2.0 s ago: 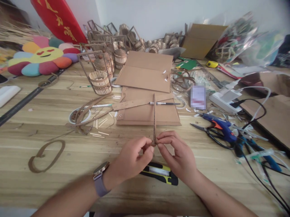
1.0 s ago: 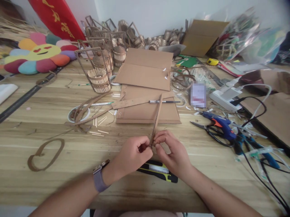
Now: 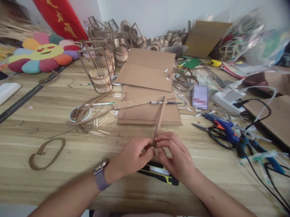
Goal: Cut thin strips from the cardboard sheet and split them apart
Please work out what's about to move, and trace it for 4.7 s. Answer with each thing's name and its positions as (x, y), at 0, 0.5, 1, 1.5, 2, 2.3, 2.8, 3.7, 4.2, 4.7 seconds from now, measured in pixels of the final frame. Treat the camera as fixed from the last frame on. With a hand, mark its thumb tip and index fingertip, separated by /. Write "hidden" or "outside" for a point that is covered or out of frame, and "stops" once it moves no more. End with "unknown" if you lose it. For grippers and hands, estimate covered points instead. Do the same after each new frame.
thin cardboard strip: (160, 122) (157, 121) (154, 122) (159, 119) (159, 120) (152, 121) (158, 118) (154, 122) (157, 122) (157, 124)
left hand: (153, 148)/(151, 154) (154, 144)/(151, 156) (153, 145)/(151, 155) (155, 145)/(155, 155) (153, 146)/(155, 154) (158, 148)/(154, 152) (151, 143)/(150, 154) (152, 146)/(151, 158) (155, 144)/(152, 152) (156, 147)/(152, 160)
right hand: (161, 147)/(158, 150) (157, 145)/(155, 145) (162, 144)/(160, 146) (159, 146)/(156, 148) (165, 143)/(163, 146) (162, 146)/(160, 147) (159, 145)/(158, 145) (162, 142)/(160, 143) (159, 146)/(157, 146) (163, 144)/(160, 147)

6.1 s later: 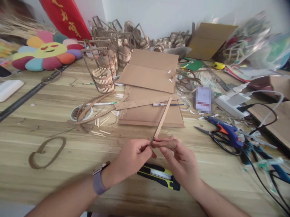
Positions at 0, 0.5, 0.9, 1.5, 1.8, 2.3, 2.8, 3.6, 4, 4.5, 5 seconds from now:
thin cardboard strip: (161, 122) (156, 124) (160, 125) (159, 124) (167, 125) (174, 125) (153, 112) (149, 111) (152, 112) (150, 116) (153, 116)
black and yellow utility knife: (159, 175) (159, 175) (159, 175) (159, 175) (159, 175) (159, 175) (159, 175) (167, 146) stops
left hand: (150, 149)/(155, 158) (156, 147)/(158, 154) (155, 147)/(156, 159) (154, 146)/(155, 157) (149, 146)/(151, 156) (150, 144)/(151, 156) (145, 130)/(147, 139) (143, 128)/(141, 139) (144, 130)/(142, 141) (146, 134)/(143, 146) (147, 136)/(144, 148)
right hand: (160, 147)/(156, 148) (164, 146)/(160, 148) (159, 148)/(157, 151) (162, 146)/(159, 147) (159, 145)/(159, 136) (160, 143)/(157, 137) (148, 166)/(149, 154) (162, 146)/(153, 137) stops

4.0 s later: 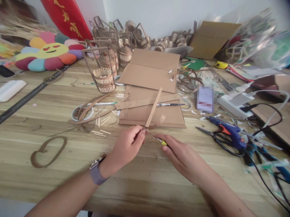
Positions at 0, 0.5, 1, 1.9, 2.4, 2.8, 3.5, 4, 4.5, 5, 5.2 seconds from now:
thin cardboard strip: (153, 112) (151, 116) (153, 116) (153, 112) (161, 122) (161, 122) (161, 123) (163, 125) (160, 122) (163, 113) (159, 114)
black and yellow utility knife: (167, 146) (166, 146) (166, 147) (171, 147) (164, 147) (164, 147) (163, 148) (162, 148) (165, 148) (171, 149) (166, 153)
left hand: (144, 130)/(142, 141) (146, 134)/(144, 146) (147, 136)/(145, 148) (146, 133)/(145, 144) (147, 134)/(145, 150) (148, 134)/(144, 149) (147, 135)/(143, 149) (149, 137)/(143, 151) (151, 140)/(148, 152) (149, 137)/(149, 144) (147, 134)/(147, 143)
right hand: (162, 145)/(152, 137) (161, 146)/(152, 139) (161, 147)/(153, 137) (166, 147)/(158, 135) (162, 149)/(152, 133) (162, 148)/(151, 134) (162, 149)/(151, 136) (161, 150)/(151, 136) (164, 149)/(152, 138) (166, 146)/(158, 132) (159, 152)/(156, 144)

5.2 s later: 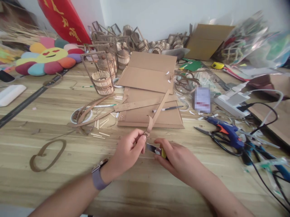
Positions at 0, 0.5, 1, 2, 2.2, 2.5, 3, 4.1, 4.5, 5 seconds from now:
thin cardboard strip: (156, 116) (156, 125) (164, 127) (167, 133) (155, 118) (150, 113) (152, 114) stops
black and yellow utility knife: (164, 154) (169, 160) stops
black-handled scissors: (215, 137) (215, 137) (215, 137) (215, 137) (215, 137) (215, 137) (217, 137) (167, 138) (166, 138) (165, 140)
left hand: (145, 135)/(145, 144) (151, 149)/(151, 156) (153, 152)/(155, 158) (151, 150)/(150, 159) (145, 136)/(145, 144) (142, 131)/(143, 136) (143, 133)/(144, 138) (143, 132)/(144, 137) (144, 132)/(145, 137) (145, 135)/(144, 142)
right hand: (158, 153)/(155, 145) (159, 149)/(156, 148) (163, 148)/(160, 154) (161, 149)/(154, 148) (176, 124)/(171, 122) (176, 112)/(172, 110) (223, 141)/(212, 133) (163, 142)/(164, 134) (162, 143)/(163, 136) (161, 144)/(161, 136)

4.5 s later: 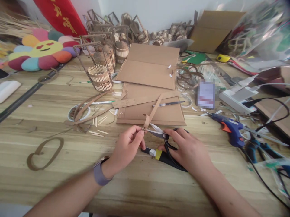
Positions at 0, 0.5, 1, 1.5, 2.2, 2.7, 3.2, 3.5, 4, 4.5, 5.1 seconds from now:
thin cardboard strip: (152, 113) (152, 112) (150, 112) (151, 113) (148, 115) (151, 111) (157, 116) (163, 118) (163, 124) (155, 124) (159, 122)
black-handled scissors: (167, 137) (165, 139) (168, 137) (166, 140) (164, 142) (178, 131) (173, 128) stops
left hand: (144, 130)/(145, 135) (145, 133)/(144, 140) (144, 131)/(144, 137) (145, 132)/(144, 139) (146, 135)/(145, 142) (143, 131)/(144, 136) (147, 140)/(146, 148) (150, 144)/(150, 149) (153, 145)/(152, 154) (152, 150)/(153, 153) (157, 149)/(153, 150)
right hand: (162, 141)/(164, 133) (161, 142)/(162, 134) (164, 142)/(164, 132) (162, 144)/(162, 134) (155, 146)/(159, 138) (174, 135)/(172, 125) (158, 141)/(157, 132) (156, 140)/(158, 140) (157, 143)/(157, 145) (157, 147)/(159, 149) (160, 144)/(160, 151)

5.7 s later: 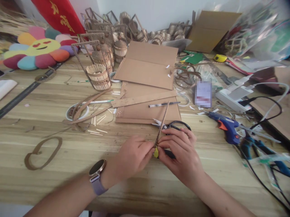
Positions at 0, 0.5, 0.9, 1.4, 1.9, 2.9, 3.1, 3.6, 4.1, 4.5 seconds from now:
thin cardboard strip: (162, 125) (156, 124) (159, 114) (156, 120) (145, 122) (161, 124) (160, 124) (159, 129) (161, 127) (171, 130)
left hand: (154, 148)/(152, 153) (154, 145)/(151, 153) (150, 143)/(150, 145) (152, 146)/(153, 148) (153, 147)/(150, 150) (152, 144)/(149, 149) (152, 147)/(149, 151) (149, 145)/(149, 152) (153, 146)/(151, 152) (152, 147)/(150, 155)
right hand: (160, 143)/(160, 150) (160, 144)/(159, 146) (157, 144)/(158, 142) (156, 146)/(156, 144) (158, 144)/(154, 147) (157, 144)/(155, 147) (157, 145)/(155, 148) (161, 146)/(159, 153) (159, 146)/(157, 150) (163, 147)/(160, 153)

